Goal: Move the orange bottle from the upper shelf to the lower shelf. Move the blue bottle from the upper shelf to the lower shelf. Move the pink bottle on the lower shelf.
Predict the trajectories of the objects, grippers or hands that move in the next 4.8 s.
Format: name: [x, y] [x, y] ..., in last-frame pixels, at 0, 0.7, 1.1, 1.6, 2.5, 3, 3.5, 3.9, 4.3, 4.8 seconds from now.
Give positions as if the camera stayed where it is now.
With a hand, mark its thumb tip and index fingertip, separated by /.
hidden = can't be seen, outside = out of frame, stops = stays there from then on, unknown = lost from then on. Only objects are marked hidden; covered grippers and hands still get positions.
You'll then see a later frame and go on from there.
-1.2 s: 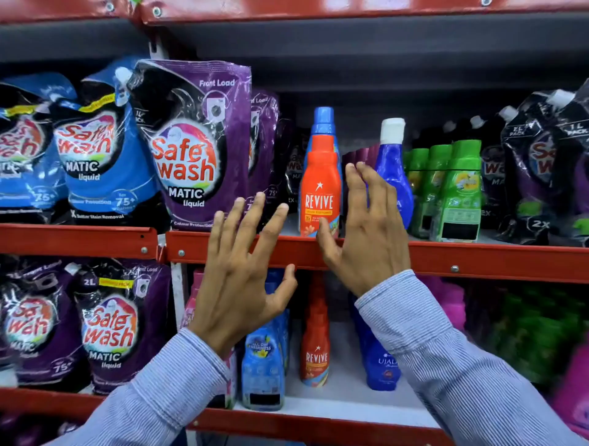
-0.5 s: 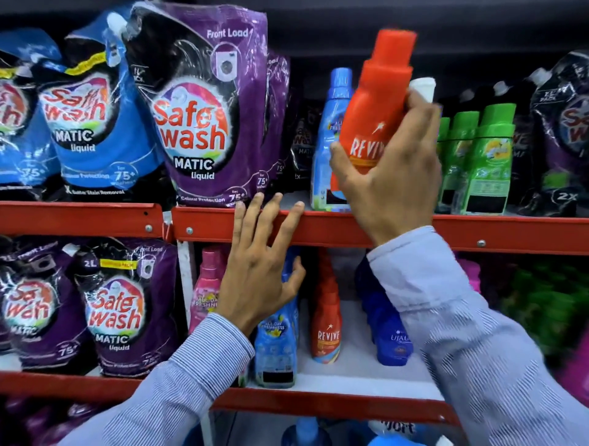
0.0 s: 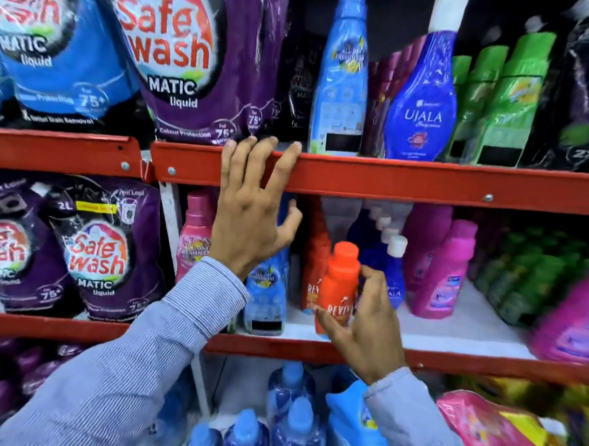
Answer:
orange Revive bottle: [338, 290] [317, 305] stops
dark blue Ujala bottle with white cap: [425, 92] [425, 92] [425, 92] [425, 92] [427, 278] [391, 302] [399, 307] stops
pink Vanish bottle: [567, 329] [567, 329] [567, 329] [567, 329] [567, 329] [567, 329] [567, 329] [567, 329] outside [476, 289]
left hand: [292, 201]/[287, 141] [292, 206]/[284, 147] [317, 215]/[310, 151] [344, 216]/[347, 147] [353, 205]/[343, 148] [351, 209]/[341, 153] [436, 357]/[435, 291] [456, 415]/[449, 346] [437, 423]/[436, 355] [435, 413]/[428, 359]
right hand: [315, 308]/[352, 271] [295, 323]/[332, 288] [358, 236]/[408, 176] [382, 129]/[477, 62] [392, 302]/[446, 261] [365, 323]/[403, 290] [430, 322]/[464, 293] [533, 333]/outside [546, 333]/outside [451, 317]/[494, 303]

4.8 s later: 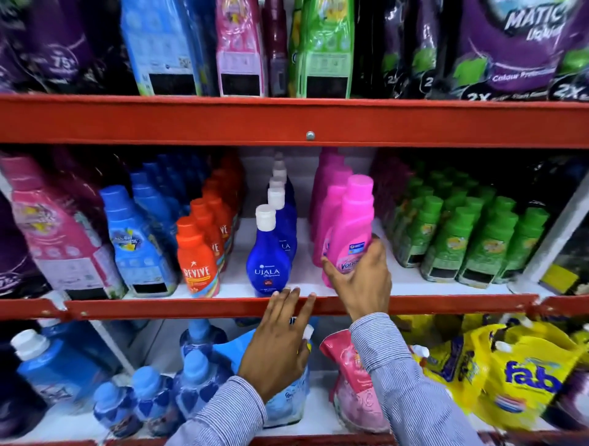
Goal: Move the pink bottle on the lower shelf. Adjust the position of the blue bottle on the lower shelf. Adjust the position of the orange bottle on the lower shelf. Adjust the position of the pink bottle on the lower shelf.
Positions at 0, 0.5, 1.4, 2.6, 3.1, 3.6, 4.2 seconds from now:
pink Vanish bottle: [350, 230] [341, 234] [336, 233] [336, 233] [336, 233] [336, 233] [340, 237]
left hand: [304, 346]/[309, 300] [302, 340]/[305, 297] [255, 293]/[255, 258] [181, 285]/[179, 259] [178, 291]/[179, 264] [322, 287]/[305, 262] [327, 286]/[315, 254]
right hand: [324, 259]/[367, 242] [314, 260]/[360, 242] [293, 270]/[293, 255] [209, 286]/[211, 268] [244, 289]/[236, 278] [356, 278]/[355, 256] [356, 277]/[354, 263]

